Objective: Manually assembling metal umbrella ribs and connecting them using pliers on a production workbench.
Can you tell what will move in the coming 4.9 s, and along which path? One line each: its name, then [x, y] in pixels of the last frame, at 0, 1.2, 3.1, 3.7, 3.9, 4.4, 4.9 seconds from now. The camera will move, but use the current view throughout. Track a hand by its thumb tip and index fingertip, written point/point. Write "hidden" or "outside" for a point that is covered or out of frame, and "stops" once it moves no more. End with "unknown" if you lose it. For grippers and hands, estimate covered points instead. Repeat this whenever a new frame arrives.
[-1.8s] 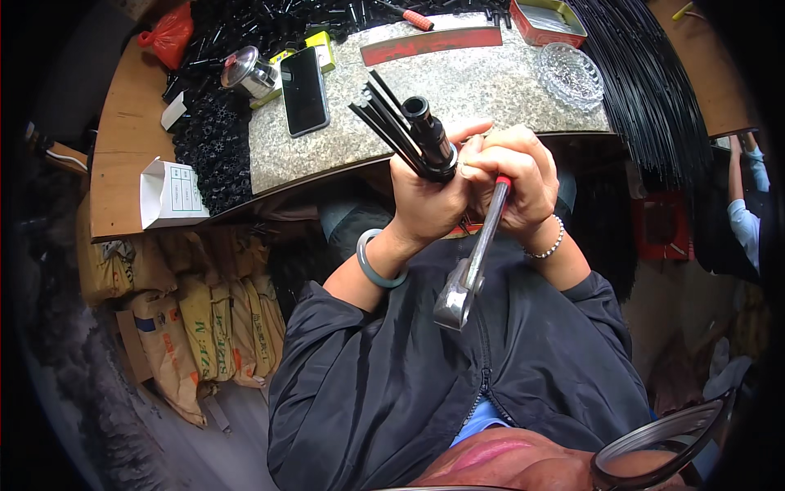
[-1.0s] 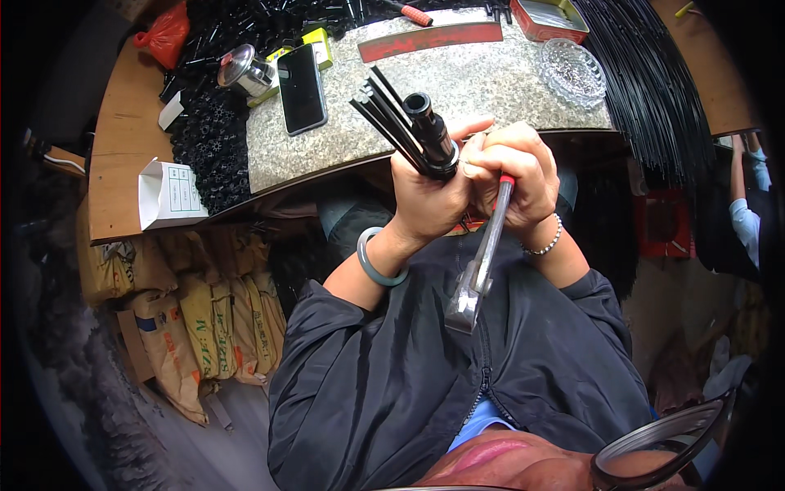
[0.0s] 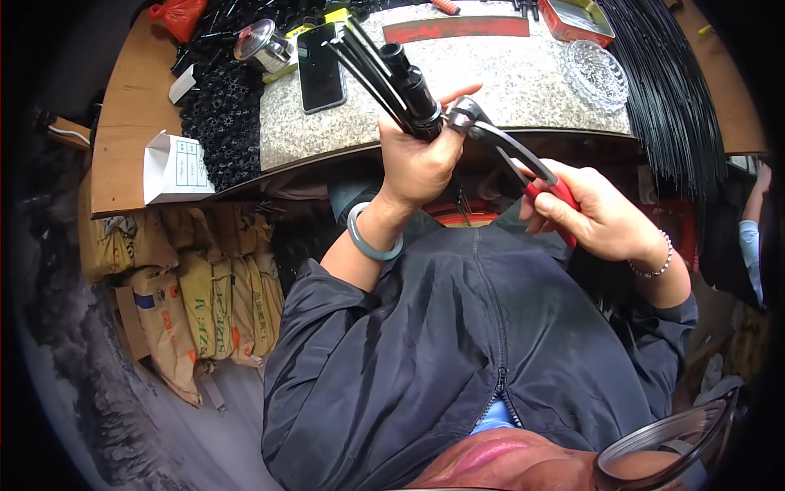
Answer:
red-handled pliers: [515, 157] [513, 148] [530, 104] stops
black umbrella rib assembly with runner: [405, 98] [413, 105] [519, 146] [506, 148] [503, 147] stops
round black plastic notch cap: hidden hidden hidden [534, 32] [529, 39] [537, 53] [533, 62]
left hand: [460, 109]/[466, 85] [454, 111]/[462, 99] [236, 103]/[222, 97] [509, 23]/outside [511, 37]/[533, 3] [513, 57]/[533, 26] [518, 74]/[532, 33]
right hand: [537, 203]/[512, 174] [538, 185]/[549, 191] [501, 161]/[502, 161] [510, 161]/[487, 158] [503, 159]/[481, 154] [497, 160]/[477, 150] [496, 157]/[477, 151]

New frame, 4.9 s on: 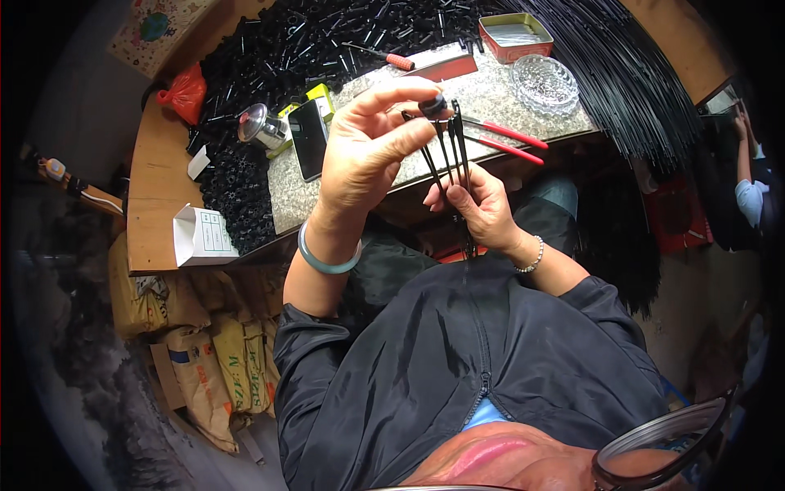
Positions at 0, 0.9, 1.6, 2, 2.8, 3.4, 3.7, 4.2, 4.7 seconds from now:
red-handled pliers: [491, 135] [491, 135] [491, 135] [491, 135] [491, 135] [491, 135] [491, 135] [487, 117] [455, 148]
black umbrella rib assembly with runner: [455, 178] [460, 197] [461, 189] [464, 209] [439, 159] [400, 176] [367, 174] [361, 169] [370, 154]
round black plastic notch cap: [433, 107] [452, 145] [443, 122] [437, 137] [405, 125] [396, 163] [358, 162] [354, 157] [363, 143]
left hand: [422, 121]/[428, 83] [444, 168]/[448, 132] [437, 145]/[409, 53] [446, 153]/[451, 111] [436, 138]/[415, 61] [424, 142]/[434, 132] [389, 139]/[401, 127] [374, 136]/[391, 126] [379, 124]/[398, 118]
right hand: [452, 189]/[440, 188] [469, 175]/[448, 164] [455, 170]/[451, 172] [454, 171]/[456, 160] [427, 173]/[428, 160] [438, 187]/[441, 130] [464, 162]/[473, 155] [514, 159]/[516, 149] [511, 173]/[503, 146]

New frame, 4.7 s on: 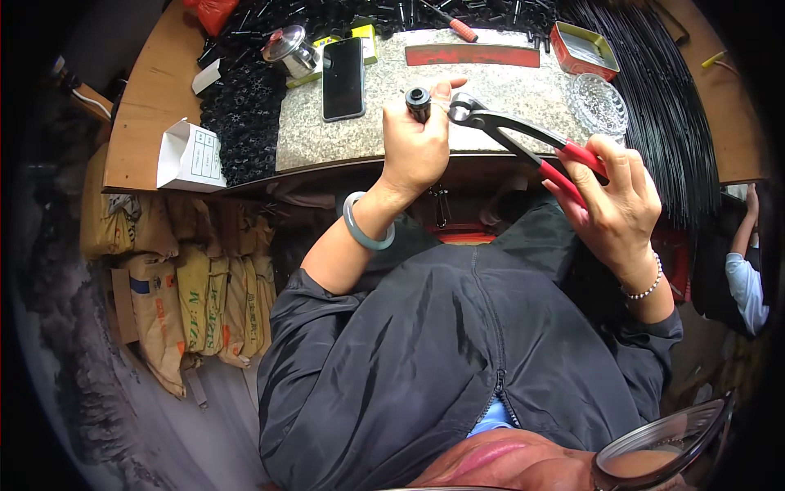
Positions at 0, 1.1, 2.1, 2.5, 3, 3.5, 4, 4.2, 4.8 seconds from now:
red-handled pliers: [521, 137] [522, 214] [581, 87] [572, 91] [550, 193] [565, 221] [549, 264] [537, 260] [532, 255]
black umbrella rib assembly with runner: [421, 112] [444, 159] [421, 150] [428, 157] [480, 178] [466, 184] [466, 174] stops
round black plastic notch cap: [417, 97] [454, 147] [436, 137] [444, 144] [497, 166] [483, 171] [477, 158] [478, 156] [477, 151]
left hand: [445, 83]/[462, 85] [490, 133]/[501, 118] [475, 122]/[488, 109] [480, 125]/[489, 112] [530, 155]/[539, 147] [518, 156]/[526, 147] [516, 146]/[527, 131] [518, 146]/[530, 121] [529, 149]/[523, 116]
right hand: [563, 182]/[569, 155] [544, 275]/[521, 231] [596, 107]/[596, 98] [594, 105]/[594, 98] [544, 148]/[551, 136] [533, 153]/[543, 139] [517, 177]/[528, 168] [499, 182]/[513, 163] [495, 178]/[508, 158]

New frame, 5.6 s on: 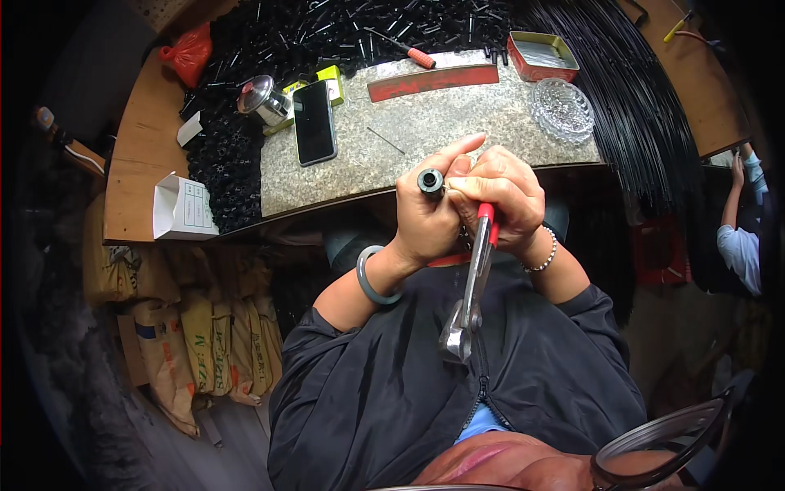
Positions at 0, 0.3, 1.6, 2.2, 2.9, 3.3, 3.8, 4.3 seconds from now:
red-handled pliers: [476, 273] [477, 262] [487, 184] [508, 145] [521, 140] stops
black umbrella rib assembly with runner: [433, 194] [434, 193] [408, 158] [427, 158] [385, 146] [318, 303] hidden hidden
round black plastic notch cap: [430, 180] [433, 181] [404, 145] [415, 147] hidden hidden hidden hidden
left hand: [464, 158]/[474, 137] [477, 171]/[477, 141] [439, 124]/[453, 108] [449, 135]/[462, 117] [373, 198]/[337, 166] [343, 358]/[323, 349] [382, 269]/[350, 251] [392, 255]/[369, 227]
right hand: [446, 198]/[457, 184] [450, 199]/[455, 181] [516, 221]/[513, 224] [534, 179]/[530, 157] [512, 191]/[514, 180] [468, 206]/[467, 197] [472, 209]/[469, 201] [600, 140]/[609, 145]

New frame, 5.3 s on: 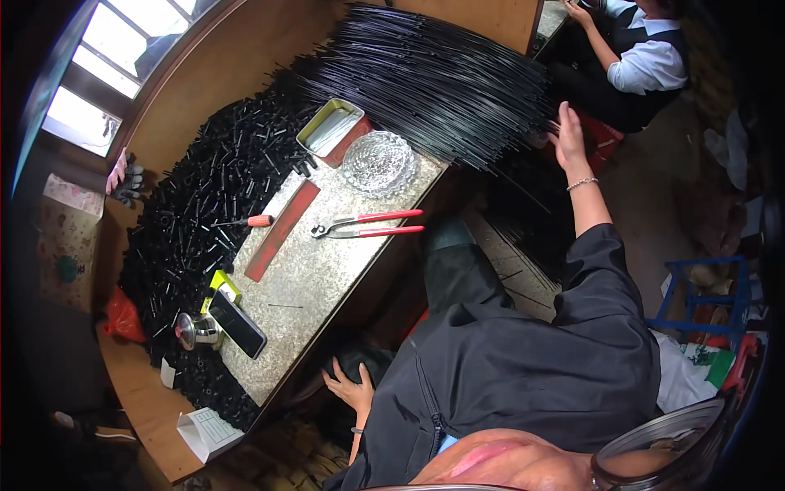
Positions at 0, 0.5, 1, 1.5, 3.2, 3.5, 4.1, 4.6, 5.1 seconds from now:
bunch of long black umbrella ribs: hidden hidden hidden [422, 61] outside outside [460, 16] outside outside
single black umbrella rib: hidden hidden hidden hidden hidden hidden [413, 57] [435, 24] [424, 23]
left hand: [362, 366]/[333, 360] [362, 362]/[334, 357] [361, 366]/[333, 361] [360, 365]/[333, 361] [380, 318]/[377, 306] [392, 300]/[389, 284] [421, 45]/[422, 57] [445, 31]/[442, 39] [441, 27]/[438, 38]
right hand: [568, 104]/[565, 107] [553, 171]/[547, 167] [505, 123]/[514, 106] [447, 73]/[451, 68] [520, 5]/outside outside [549, 23]/[549, 15] [583, 12]/[590, 9] outside

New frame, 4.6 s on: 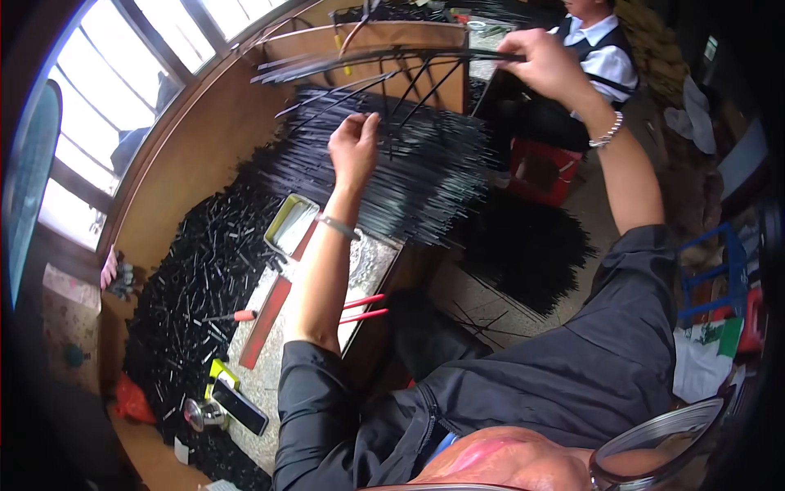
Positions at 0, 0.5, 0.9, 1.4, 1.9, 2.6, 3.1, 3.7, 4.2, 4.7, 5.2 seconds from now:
bunch of long black umbrella ribs: [411, 54] [386, 47] [379, 52] outside outside [278, 45] [268, 121] [230, 122] [213, 197] [191, 336] [163, 283]
single black umbrella rib: [362, 110] [352, 111] [333, 97] [328, 88] [307, 84] [347, 321] [257, 388] [213, 399] [211, 402] [171, 436] [173, 490]
left hand: [373, 116]/[371, 124] [368, 112]/[367, 123] [351, 95]/[354, 106] [354, 91]/[349, 110] [319, 70]/[338, 97] [339, 350]/[362, 342] [256, 419]/[270, 419] [223, 416]/[240, 410] [229, 422]/[239, 409] [183, 436]/[196, 417] outside/[171, 480]
right hand: [498, 58]/[505, 51] [480, 37]/[492, 27] [473, 33]/[492, 18] outside outside [466, 35]/[456, 29] [409, 77]/[436, 65] [374, 101]/[415, 91] [337, 169]/[359, 154] [285, 325]/[305, 308] [257, 293]/[271, 287]

